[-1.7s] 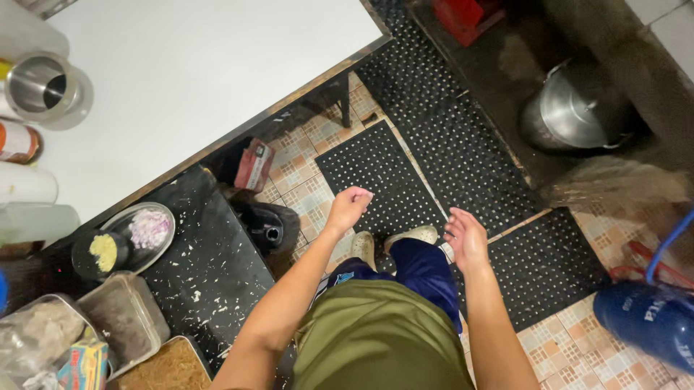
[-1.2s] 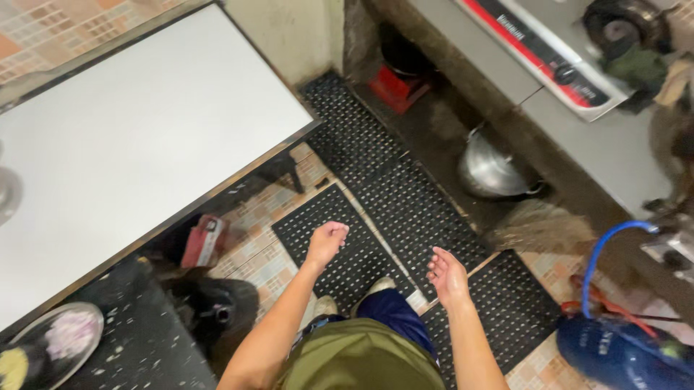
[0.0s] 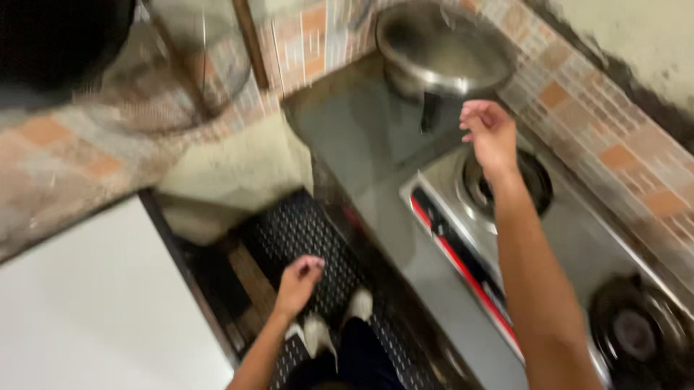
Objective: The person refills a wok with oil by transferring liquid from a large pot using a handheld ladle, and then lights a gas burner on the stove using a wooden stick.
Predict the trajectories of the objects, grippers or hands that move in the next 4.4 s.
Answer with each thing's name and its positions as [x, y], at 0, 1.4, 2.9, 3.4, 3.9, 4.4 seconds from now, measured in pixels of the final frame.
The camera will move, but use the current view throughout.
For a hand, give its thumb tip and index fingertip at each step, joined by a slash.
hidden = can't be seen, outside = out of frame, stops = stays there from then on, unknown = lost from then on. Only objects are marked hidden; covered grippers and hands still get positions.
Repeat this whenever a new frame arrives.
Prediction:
large domed metal lid: hidden [584, 110] [525, 177] [520, 161] [510, 144] [510, 144]
left hand: [322, 260]/[325, 259] [403, 121]/[402, 126] [338, 82]/[340, 80] [327, 72]/[328, 75] [310, 77]/[311, 79] [302, 84]/[303, 86]
right hand: [468, 110]/[467, 105] [589, 87]/[598, 93] [512, 141]/[521, 140] [498, 119]/[523, 107] [339, 10]/[350, 12] outside/[359, 3]

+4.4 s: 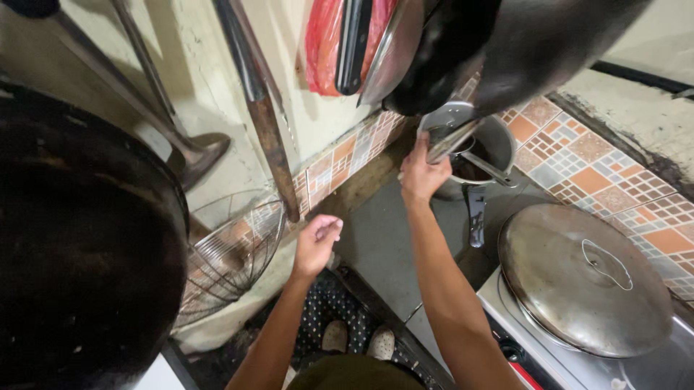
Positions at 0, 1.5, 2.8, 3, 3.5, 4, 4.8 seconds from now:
steel wok with long handle: [548, 49] outside outside outside outside hidden hidden
left hand: [339, 225]/[339, 224] outside outside outside outside outside [486, 282]/[485, 279]
right hand: [424, 134]/[419, 145] outside outside outside outside outside [519, 194]/[531, 193]

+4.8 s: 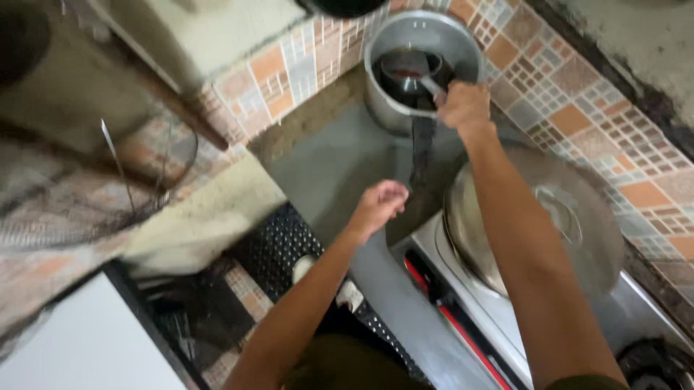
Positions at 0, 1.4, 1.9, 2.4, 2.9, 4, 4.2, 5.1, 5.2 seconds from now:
steel saucepan-style ladle: [407, 70] [436, 25] [412, 70] [409, 110] [475, 204] outside outside outside outside
large aluminium pot with black handle: [423, 67] [411, 79] [396, 106] [382, 129] [441, 188] outside outside outside outside
left hand: [401, 191]/[403, 190] [418, 126]/[401, 134] [351, 164]/[343, 161] [320, 193]/[316, 187] [340, 266]/[337, 254] outside outside outside outside
right hand: [438, 93]/[452, 92] [440, 103]/[456, 99] [414, 144]/[432, 149] [406, 189]/[423, 195] [456, 316]/[477, 321] outside outside outside outside

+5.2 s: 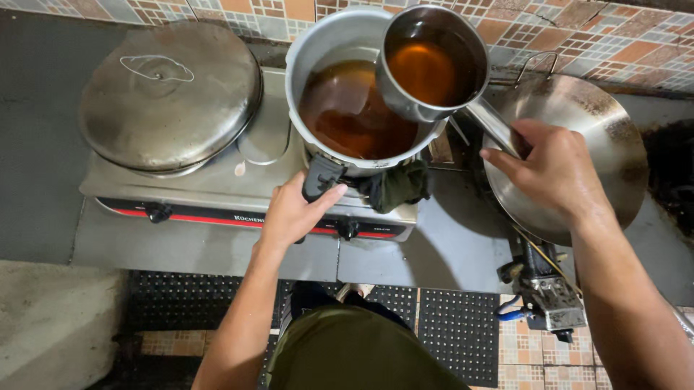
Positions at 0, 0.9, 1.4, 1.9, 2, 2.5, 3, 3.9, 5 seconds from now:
steel saucepan-style ladle: [434, 62] [588, 169] [611, 176] [628, 161] [611, 164] [561, 95] [333, 73] [333, 111] [373, 71]
left hand: [341, 189]/[324, 181] [316, 185]/[296, 185] [466, 242]/[461, 220] [422, 241]/[418, 224] [410, 238]/[407, 221] [316, 196]/[301, 200] [290, 203]/[300, 226] [290, 200]/[291, 233] [282, 186]/[291, 190]
right hand: [487, 157]/[515, 152] [630, 236]/[639, 220] [641, 248]/[657, 232] [653, 254]/[671, 234] [629, 249]/[650, 228] [570, 211]/[559, 196] [413, 123]/[388, 77] [399, 128]/[398, 111] [450, 136]/[441, 117]

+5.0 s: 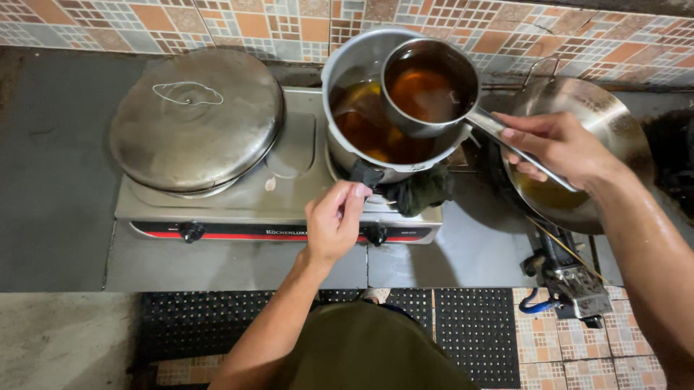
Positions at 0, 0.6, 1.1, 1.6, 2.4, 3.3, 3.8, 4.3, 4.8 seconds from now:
steel saucepan-style ladle: [429, 85] [463, 93] [616, 122] [627, 165] [630, 139] [570, 74] [378, 116] [392, 114] [383, 107]
dark green rag: [423, 190] [423, 190] [423, 190] [423, 190] [423, 190] [423, 190] [423, 190] [423, 190] [402, 180]
left hand: [359, 188]/[365, 192] [392, 197]/[394, 204] [460, 213]/[450, 221] [484, 222]/[481, 225] [487, 224]/[482, 230] [414, 270]/[409, 265] [325, 291]/[322, 283] [341, 289]/[336, 281] [381, 303]/[376, 298]
right hand: [507, 138]/[493, 123] [542, 155]/[524, 139] [679, 205]/[665, 184] [659, 237]/[675, 220] [664, 210]/[678, 185] [591, 182]/[586, 161] [420, 162]/[430, 136] [422, 169]/[442, 151] [397, 208]/[423, 168]

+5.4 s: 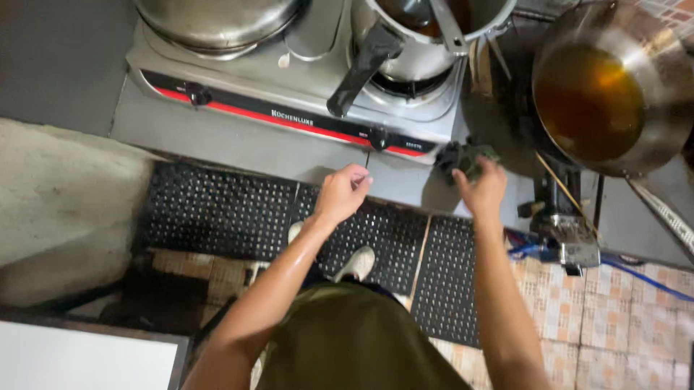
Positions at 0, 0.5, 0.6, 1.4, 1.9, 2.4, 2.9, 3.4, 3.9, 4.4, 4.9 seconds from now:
thin wooden stick: [566, 195] [575, 199] [578, 198] [475, 157] [450, 130] [444, 121] [443, 112] [445, 111] [441, 114] [444, 107] [447, 110]
black stove knob: [378, 138] [378, 138] [399, 145] [391, 144] [387, 149] [381, 148] [368, 140] [373, 140] [372, 142] [375, 145] [380, 150]
left hand: [370, 189]/[365, 186] [400, 161]/[392, 154] [399, 159]/[391, 153] [396, 151]/[384, 153] [387, 145]/[388, 154] [391, 148]/[384, 156] [382, 145]/[382, 143] [386, 143]/[382, 149] [384, 142]/[377, 151] [389, 145]/[380, 153] [391, 155]/[386, 164]
right hand: [454, 180]/[475, 168] [597, 234]/[601, 230] [602, 237]/[609, 232] [509, 210]/[511, 201] [478, 168]/[479, 163] [467, 158]/[469, 153] [467, 151]/[470, 144] [464, 153]/[469, 146] [460, 150]/[466, 142] [460, 143]/[466, 135] [465, 151]/[471, 138]

